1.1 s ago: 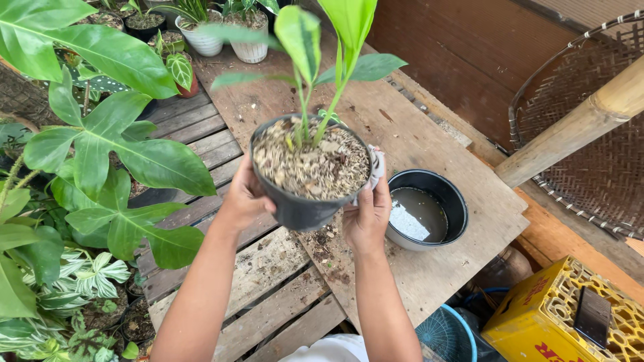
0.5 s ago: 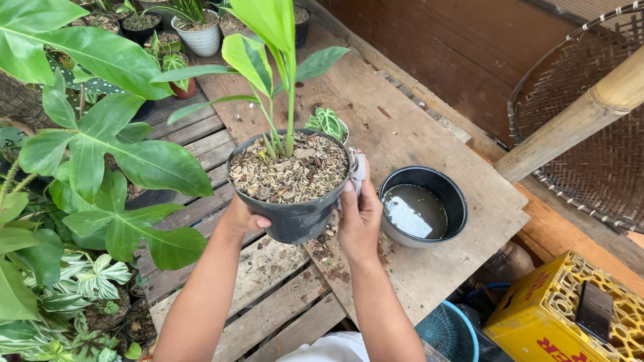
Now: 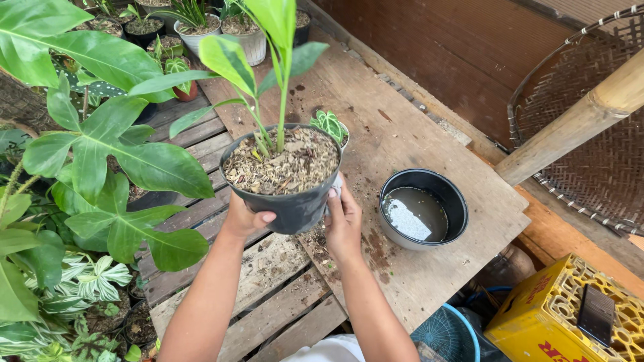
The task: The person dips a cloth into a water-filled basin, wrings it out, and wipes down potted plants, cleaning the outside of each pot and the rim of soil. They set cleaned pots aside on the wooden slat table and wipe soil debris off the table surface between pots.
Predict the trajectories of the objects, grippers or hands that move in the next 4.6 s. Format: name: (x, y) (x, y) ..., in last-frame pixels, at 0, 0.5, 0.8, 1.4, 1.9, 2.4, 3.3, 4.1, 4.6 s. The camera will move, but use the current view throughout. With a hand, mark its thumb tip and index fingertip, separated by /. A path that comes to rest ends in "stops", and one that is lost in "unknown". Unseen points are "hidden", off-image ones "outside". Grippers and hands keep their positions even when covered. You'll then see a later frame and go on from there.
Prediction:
leafy plant in black pot: (282, 169) (281, 157) (287, 162) (297, 172) (294, 178) (310, 197) (293, 174) (295, 184) (304, 195)
small grey cloth: (336, 186) (310, 217) (338, 196) (355, 189) (329, 215) (363, 159) (333, 197) (341, 204) (356, 227)
left hand: (272, 215)/(264, 159) (303, 205)/(273, 160) (295, 210)/(271, 156) (310, 221)/(281, 167) (299, 230)/(282, 176) (297, 248)/(291, 182) (308, 218)/(282, 175) (300, 226)/(278, 177) (311, 240)/(288, 188)
right hand: (332, 193)/(335, 171) (312, 223)/(328, 201) (333, 206)/(353, 179) (343, 202)/(364, 176) (331, 220)/(347, 195) (367, 169)/(361, 149) (331, 205)/(354, 177) (336, 206)/(332, 194) (361, 213)/(346, 211)

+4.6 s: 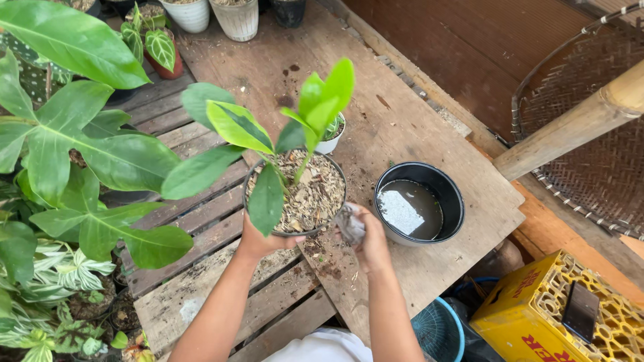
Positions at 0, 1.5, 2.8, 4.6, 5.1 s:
leafy plant in black pot: (295, 191) (251, 294) outside outside hidden
small grey cloth: (349, 224) (300, 262) outside outside outside
left hand: (302, 240)/(278, 183) (231, 330)/(219, 299) outside outside unknown
right hand: (355, 210)/(340, 207) (293, 261)/(292, 258) outside outside outside

